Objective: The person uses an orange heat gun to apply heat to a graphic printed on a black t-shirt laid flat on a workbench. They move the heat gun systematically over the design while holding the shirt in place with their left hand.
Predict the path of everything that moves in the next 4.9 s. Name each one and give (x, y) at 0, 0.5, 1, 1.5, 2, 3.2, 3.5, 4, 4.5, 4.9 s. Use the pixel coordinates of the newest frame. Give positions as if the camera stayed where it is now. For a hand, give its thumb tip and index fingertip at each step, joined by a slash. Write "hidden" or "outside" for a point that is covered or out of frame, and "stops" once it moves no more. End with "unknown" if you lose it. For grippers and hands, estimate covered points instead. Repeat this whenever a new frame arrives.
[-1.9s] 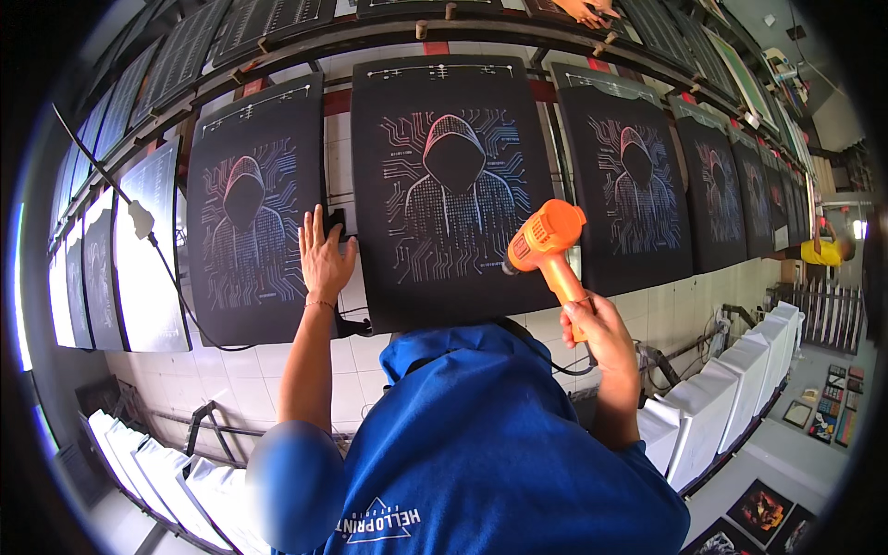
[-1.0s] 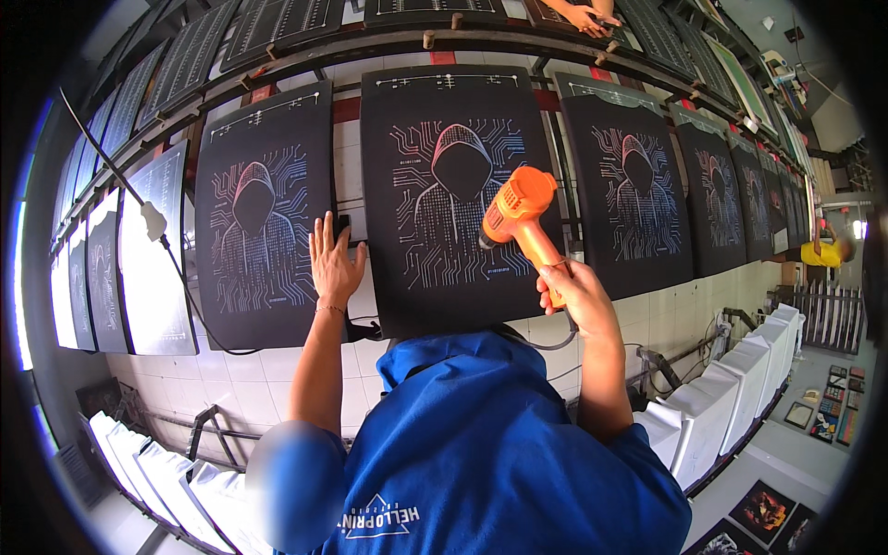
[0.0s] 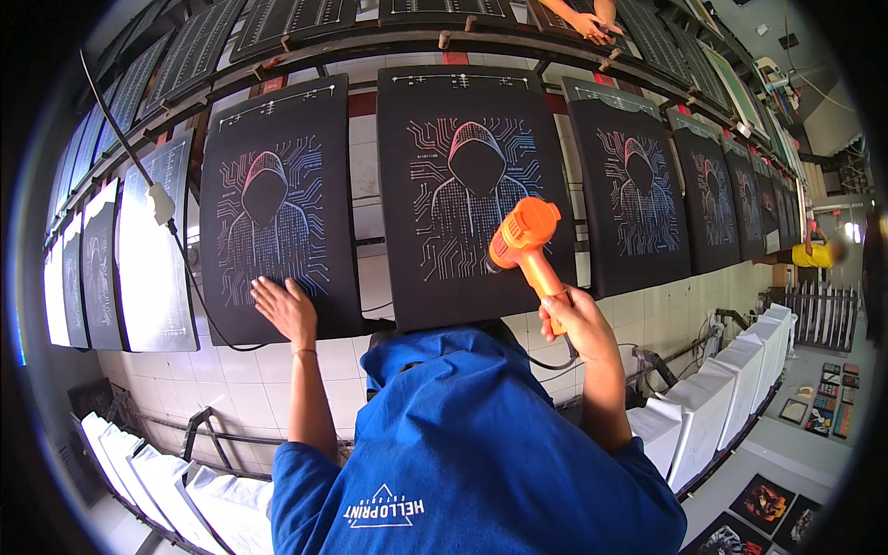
orange heat gun: (526, 241) (511, 200) (516, 236) (507, 255) (484, 244) (434, 191) (432, 201) (458, 259) (459, 175) (573, 242)
black power cord with white plug: (191, 280) (191, 280) (191, 280) (191, 280) (191, 280) (191, 280) (191, 280) (191, 280) (201, 269) (390, 286)
left hand: (289, 282)/(260, 279) (251, 278)/(227, 281) (271, 273)/(246, 267) (271, 272)/(247, 266) (286, 270)/(260, 260) (321, 274)/(294, 262) (291, 279)/(266, 270) (319, 294)/(293, 278) (234, 306)/(227, 305) (435, 321)/(437, 325)
right hand: (546, 298)/(541, 300) (525, 254)/(522, 260) (533, 293)/(529, 294) (530, 313)/(525, 312) (510, 302)/(507, 302) (455, 252)/(457, 258) (461, 256)/(462, 261) (490, 313)/(490, 320) (464, 243)/(465, 246) (576, 303)/(561, 300)

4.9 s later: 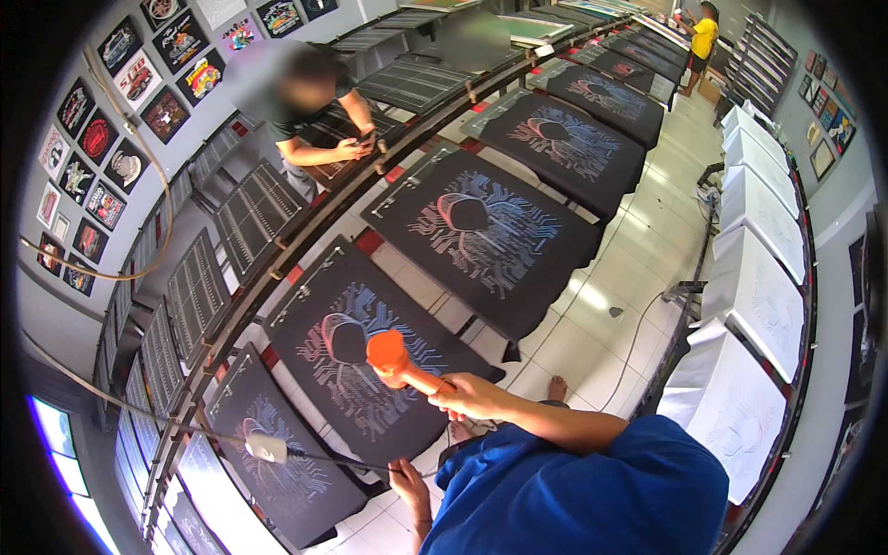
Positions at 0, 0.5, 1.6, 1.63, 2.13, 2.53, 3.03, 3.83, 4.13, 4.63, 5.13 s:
orange heat gun: (395, 362) (590, 229) (440, 149) (439, 149) (439, 149) (448, 140) (456, 136) (461, 140) (468, 137) (468, 143) (468, 152)
black power cord with white plug: (340, 462) (364, 403) (375, 414) stops
left hand: (400, 461)/(408, 461) (436, 393)/(437, 387) (438, 399)/(437, 404) stops
right hand: (431, 400)/(433, 401) (607, 265)/(597, 267) (465, 156)/(472, 164) (465, 157)/(472, 165) (466, 155)/(473, 163) (473, 150)/(481, 158) (479, 145)/(485, 153) (485, 147)/(491, 155) (494, 145)/(499, 153) (497, 150)/(502, 158) (500, 157)/(506, 165)

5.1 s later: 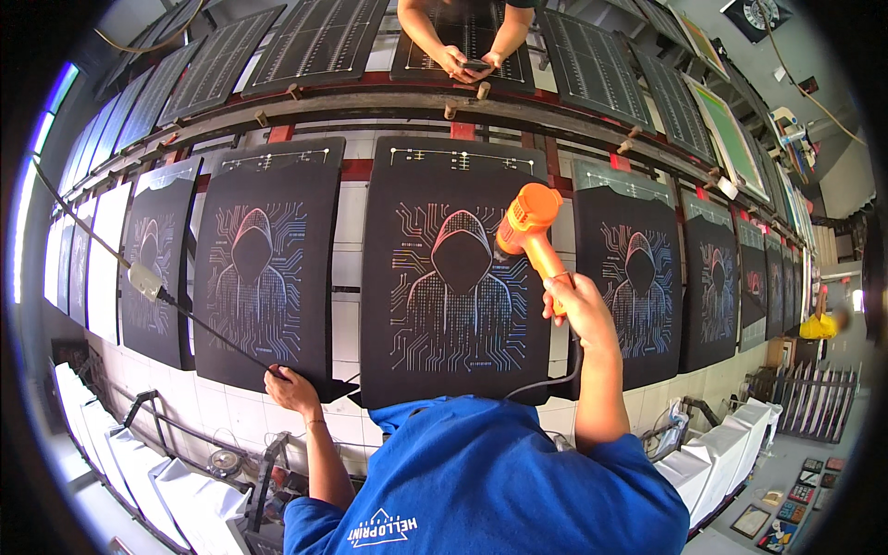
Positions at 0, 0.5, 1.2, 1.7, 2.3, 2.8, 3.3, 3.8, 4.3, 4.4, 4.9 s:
orange heat gun: (530, 228) (502, 212) (522, 242) (555, 242) (546, 269) (505, 257) (514, 276) (560, 288) (461, 286) (495, 288) (500, 293)
black power cord with white plug: (219, 336) (221, 337) (220, 337) (218, 334) (218, 335) (216, 333) (201, 339) (203, 320) stops
left hand: (281, 370)/(275, 369) (281, 369)/(276, 368) (282, 369)/(278, 368) (280, 369)/(276, 369) (280, 368)/(276, 368) (275, 369)/(275, 368) (254, 376)/(253, 371) (255, 362)/(248, 357) stops
right hand: (547, 280)/(545, 289) (526, 261)/(526, 271) (541, 295)/(538, 303) (568, 293)/(563, 299) (561, 324)/(557, 329) (530, 307)/(526, 314) (522, 329)/(515, 333) (554, 334)/(548, 339) (478, 346)/(476, 349) (504, 345)/(500, 348) (505, 350)/(501, 353)

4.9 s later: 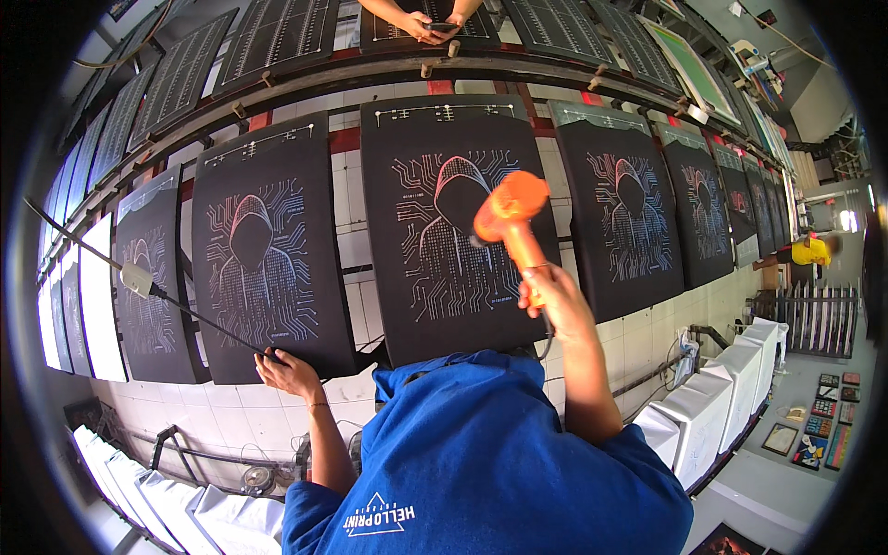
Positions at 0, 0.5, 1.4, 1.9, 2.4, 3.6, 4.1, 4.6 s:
orange heat gun: (512, 216) (573, 223) (581, 232) (474, 245) (564, 237) (567, 251) (575, 271) (563, 271)
right hand: (529, 269)/(524, 276) (578, 268)/(571, 275) (584, 277)/(577, 284) (506, 299)/(502, 304) (572, 289)/(567, 295) (583, 299)/(577, 305) (592, 318)/(586, 321) (582, 323)/(576, 325)

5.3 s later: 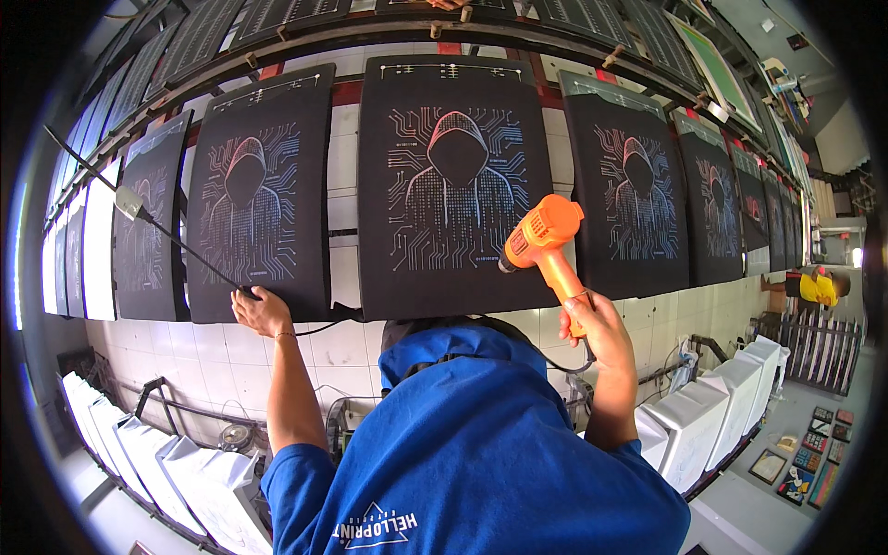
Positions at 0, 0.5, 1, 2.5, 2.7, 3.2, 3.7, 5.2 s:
orange heat gun: (545, 241) (525, 215) (505, 220) (461, 237) (450, 235) (417, 235) (389, 238) (504, 168)
right hand: (565, 301)/(559, 303) (548, 275)/(543, 281) (535, 279)/(533, 284) (500, 296)/(499, 298) (486, 295)/(486, 298) (458, 294)/(458, 295) (430, 296)/(432, 291) (498, 237)/(497, 240)

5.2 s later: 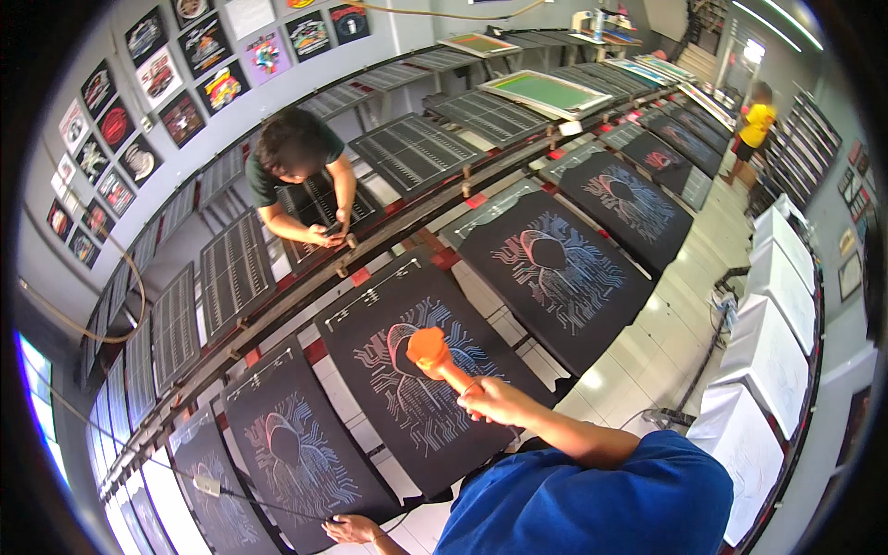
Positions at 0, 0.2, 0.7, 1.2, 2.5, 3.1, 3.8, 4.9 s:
orange heat gun: (434, 357) (441, 366) (572, 290) (593, 232) (542, 186) (549, 181) (553, 177) (567, 197)
black power cord with white plug: (275, 506) (277, 510) (333, 518) (487, 410) (477, 362) stops
left hand: (333, 518)/(323, 523) (330, 514)/(318, 518) (387, 518)/(373, 517) (519, 431)/(501, 433) (521, 397)/(500, 401) (467, 406)/(446, 422) (453, 409)/(433, 423) (454, 415)/(432, 427)
right hand: (460, 401)/(464, 401) (473, 409)/(474, 407) (600, 332)/(589, 333) (627, 262)/(612, 261) (563, 197)/(567, 207) (569, 194)/(572, 203) (571, 192)/(574, 201) (595, 205)/(597, 213)

